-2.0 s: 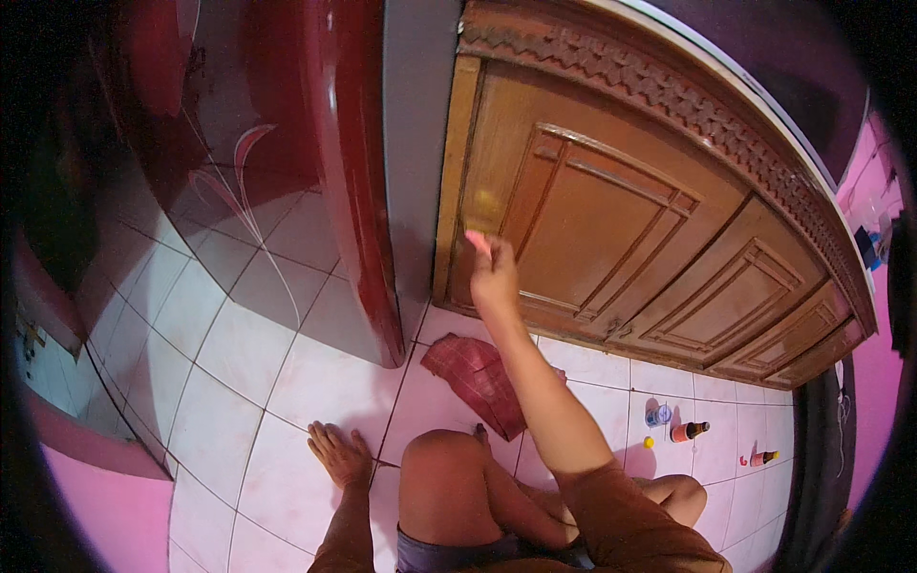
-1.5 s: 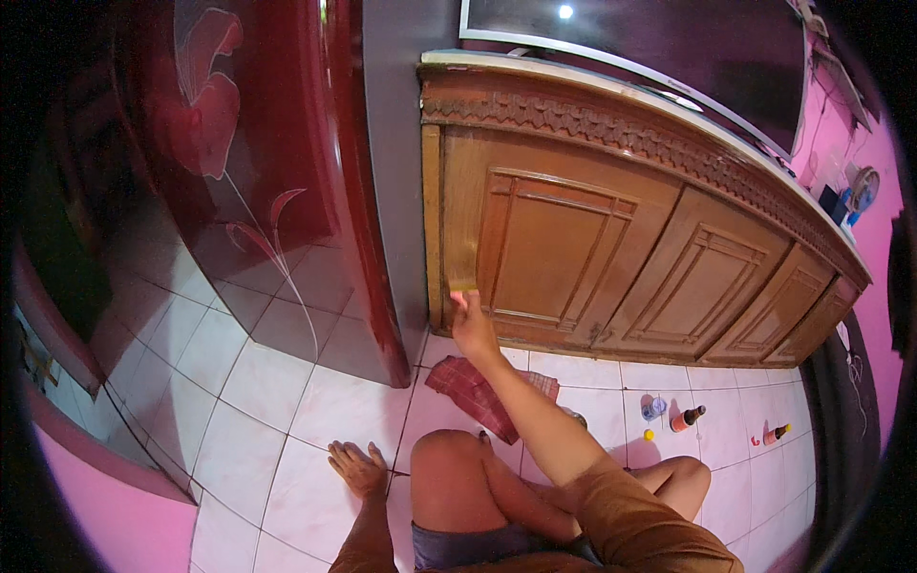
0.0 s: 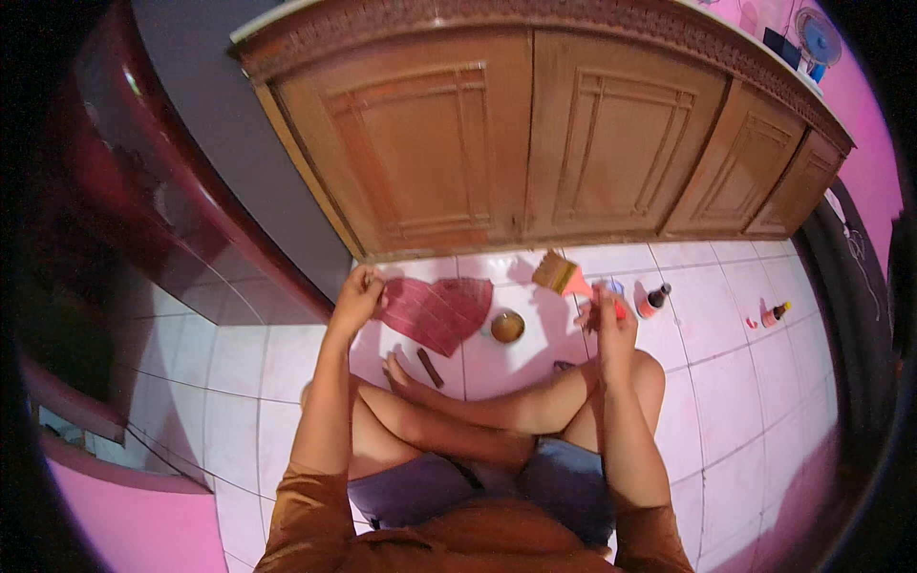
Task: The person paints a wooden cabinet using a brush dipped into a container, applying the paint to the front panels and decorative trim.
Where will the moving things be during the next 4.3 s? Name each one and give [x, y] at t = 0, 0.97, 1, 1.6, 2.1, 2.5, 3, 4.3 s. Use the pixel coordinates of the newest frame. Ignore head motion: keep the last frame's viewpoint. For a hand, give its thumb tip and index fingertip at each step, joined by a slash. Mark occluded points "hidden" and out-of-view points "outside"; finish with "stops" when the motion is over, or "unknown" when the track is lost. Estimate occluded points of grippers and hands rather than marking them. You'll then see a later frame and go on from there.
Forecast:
pink-handled paintbrush: [576, 284] [534, 288] [533, 288] [517, 304] [507, 309] [508, 308] [522, 290] [502, 247]
teal mug of paint: [507, 327] [505, 329] [506, 329] [502, 327] [503, 326] [504, 321] [500, 301] [438, 252]
left hand: [379, 278]/[381, 283] [492, 342]/[489, 341] [492, 343]/[488, 343] [487, 341]/[486, 348] [488, 342]/[489, 343] [489, 337]/[489, 340] [487, 318]/[487, 322] [431, 271]/[436, 280]
right hand: [604, 289]/[590, 289] [551, 271]/[549, 285] [550, 271]/[548, 285] [527, 287]/[530, 298] [512, 296]/[519, 303] [508, 299]/[517, 304] [542, 269]/[537, 284] [533, 239]/[521, 246]

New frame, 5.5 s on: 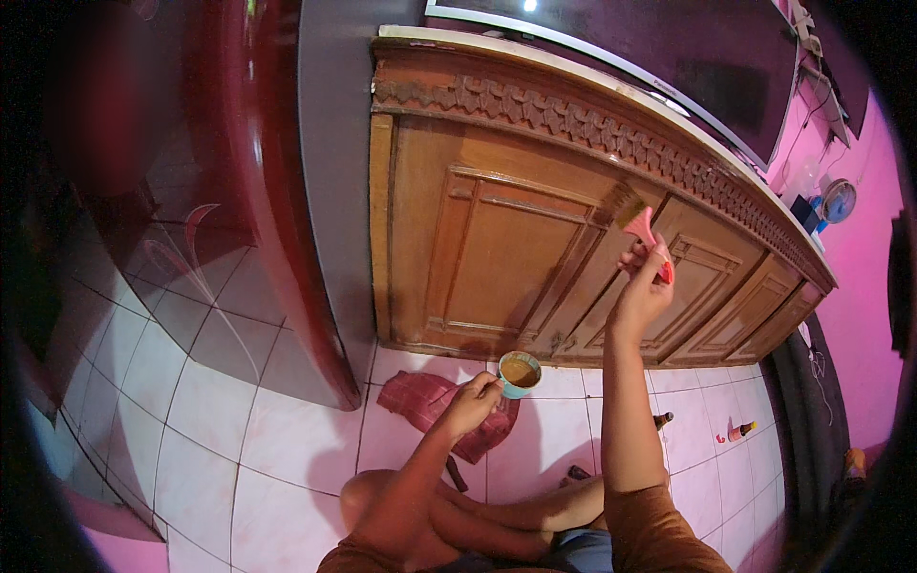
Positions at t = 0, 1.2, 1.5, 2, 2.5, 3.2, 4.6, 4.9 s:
pink-handled paintbrush: [640, 225] [634, 203] [456, 166] [678, 230] [549, 186] [420, 164] [564, 184] [640, 210]
teal mug of paint: [519, 374] [523, 382] [503, 379] [520, 387] [510, 387] hidden [528, 390] [530, 392]
left hand: [502, 383]/[500, 390] [508, 390]/[508, 396] [491, 392]/[494, 398] [503, 395]/[504, 401] [493, 396]/[494, 400] [507, 395]/[507, 399] [515, 398]/[512, 403] [517, 399]/[515, 404]
right hand: [654, 243]/[645, 231] [625, 216]/[630, 217] [462, 197]/[472, 178] [679, 241]/[677, 238] [557, 211]/[562, 199] [420, 188]/[433, 189] [573, 228]/[568, 194] [632, 241]/[638, 211]

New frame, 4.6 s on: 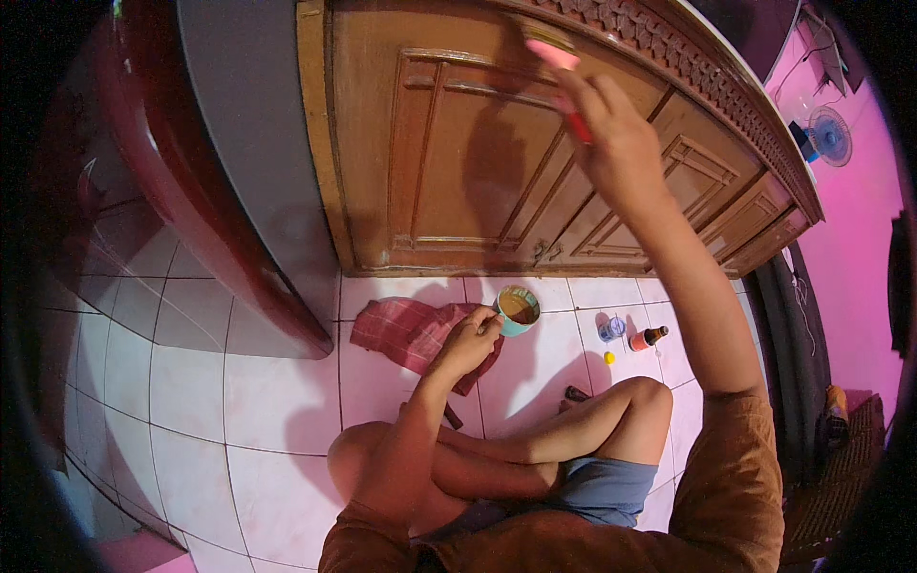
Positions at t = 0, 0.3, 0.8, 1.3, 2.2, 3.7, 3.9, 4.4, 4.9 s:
pink-handled paintbrush: [555, 62] [647, 101] [495, 56] [676, 120] [630, 163] [593, 135] [583, 83] [495, 103] [364, 178]
right hand: [567, 116]/[560, 73] [638, 135]/[644, 102] [518, 117]/[510, 65] [667, 154]/[675, 127] [628, 205]/[633, 175] [595, 175]/[595, 143] [586, 151]/[586, 116] [506, 149]/[500, 111] [388, 216]/[376, 183]

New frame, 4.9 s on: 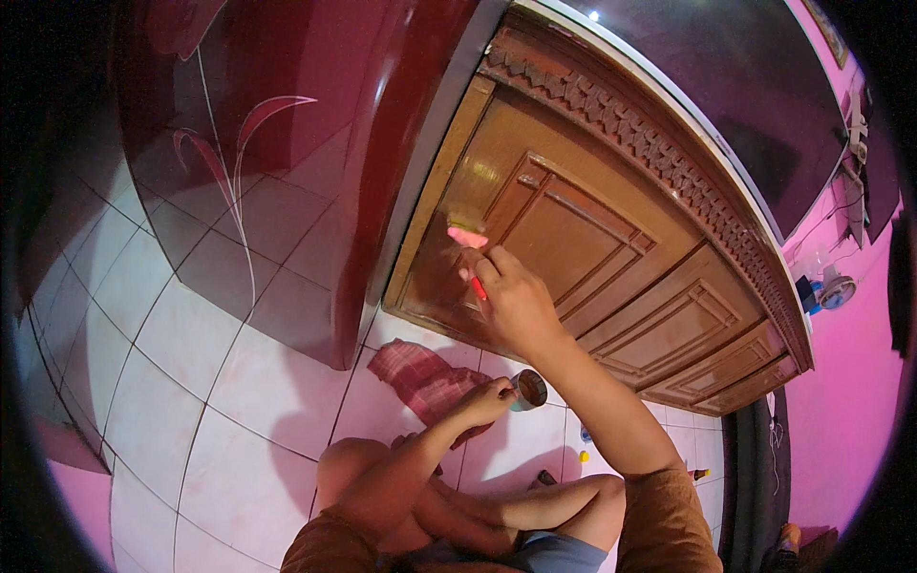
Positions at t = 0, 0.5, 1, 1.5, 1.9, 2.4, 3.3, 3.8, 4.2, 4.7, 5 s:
pink-handled paintbrush: [467, 239] [587, 319] [559, 381] [546, 376] [545, 363] [530, 324] [498, 236] [492, 206] [440, 253] [478, 195] [478, 201]
teal mug of paint: [527, 390] [519, 375] [517, 376] [521, 386] [517, 373] [481, 326] [454, 310] [490, 346] [493, 366] [505, 369] [505, 369]
left hand: [514, 394]/[507, 396] [504, 383]/[500, 385] [499, 385]/[496, 389] [505, 392]/[499, 395] [499, 382]/[493, 387] [464, 336]/[458, 343] [438, 322]/[435, 329] [475, 350]/[470, 351] [482, 366]/[478, 365] [494, 371]/[487, 374] [494, 373]/[486, 374]
right hand: [475, 276]/[475, 248] [620, 312]/[613, 316] [585, 385]/[582, 385] [563, 362]/[563, 369] [565, 349]/[562, 358] [567, 316]/[558, 317] [534, 236]/[525, 235] [491, 258]/[486, 224] [450, 280]/[451, 263] [476, 244]/[475, 216] [483, 249]/[476, 215]

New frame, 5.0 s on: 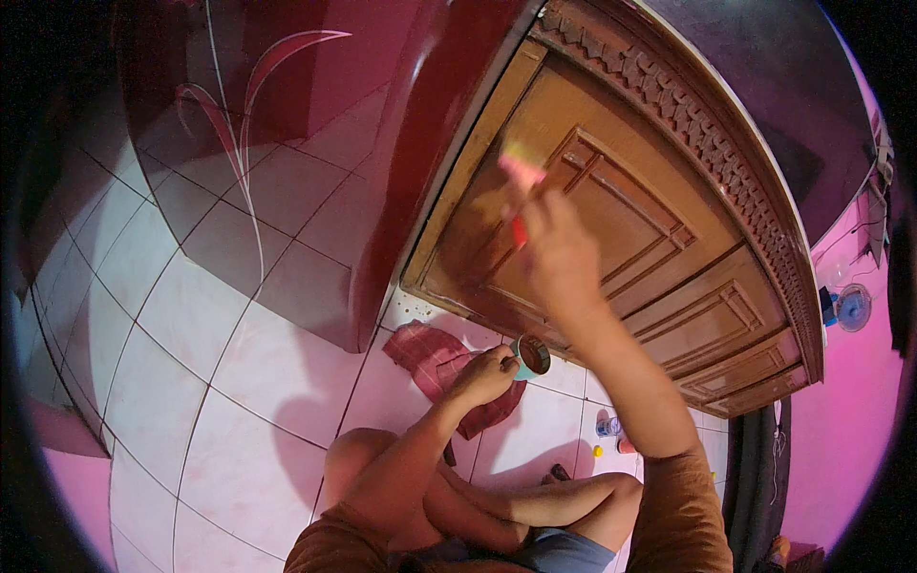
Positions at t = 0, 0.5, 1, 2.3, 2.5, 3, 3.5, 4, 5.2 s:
pink-handled paintbrush: [520, 175] [446, 275] [487, 225] [434, 286] [441, 286] [541, 143] [449, 272] [556, 160] [442, 292]
teal mug of paint: [529, 358] [536, 364] [539, 391] [534, 420] [535, 422] [531, 430] [524, 433] stops
left hand: [518, 362]/[509, 362] [525, 379]/[520, 373] [529, 392]/[525, 387] [533, 410]/[535, 404] [532, 422]/[530, 418] [524, 429]/[522, 428] [517, 431]/[517, 428] [516, 431]/[509, 428] [519, 413]/[511, 419]
right hand: [523, 229]/[518, 190] [454, 308]/[449, 279] [489, 271]/[485, 248] [442, 312]/[442, 297] [450, 306]/[453, 296] [537, 198]/[544, 180] [445, 299]/[453, 280] [538, 199]/[551, 188] [448, 316]/[452, 309]

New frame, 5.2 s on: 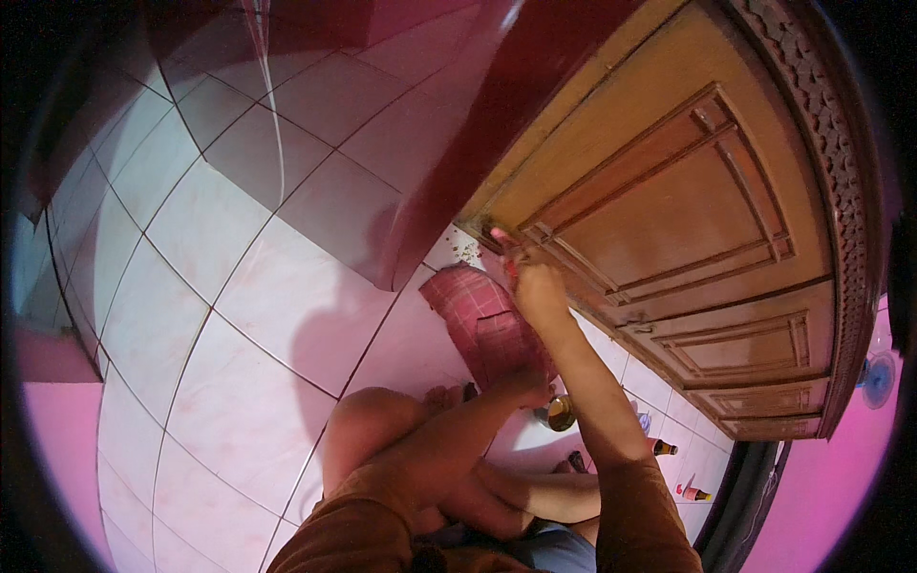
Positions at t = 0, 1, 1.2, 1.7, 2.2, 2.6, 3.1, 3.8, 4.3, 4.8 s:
pink-handled paintbrush: [500, 238] [506, 218] [480, 230] [499, 238] [620, 145] [515, 214] [508, 213] [546, 233] [629, 371] [652, 375]
red checked cloth: [484, 325] [484, 325] [484, 325] [484, 325] [484, 325] [484, 325] [484, 325] [486, 325] [493, 319] [485, 306]
left hand: [551, 387]/[540, 391] [550, 384]/[540, 385] [552, 384]/[543, 382] [564, 382]/[567, 377] [549, 385]/[537, 383] [552, 385]/[540, 384] [548, 379]/[541, 379] [542, 354]/[523, 339] [482, 288]/[443, 258] [472, 260]/[452, 230]
right hand: [502, 266]/[508, 259] [505, 241]/[514, 236] [487, 249]/[491, 237] [506, 254]/[509, 239] [615, 179]/[624, 158] [507, 243]/[517, 222] [510, 233]/[518, 232] [549, 263]/[556, 251] [635, 404]/[637, 387] [664, 414]/[660, 397]

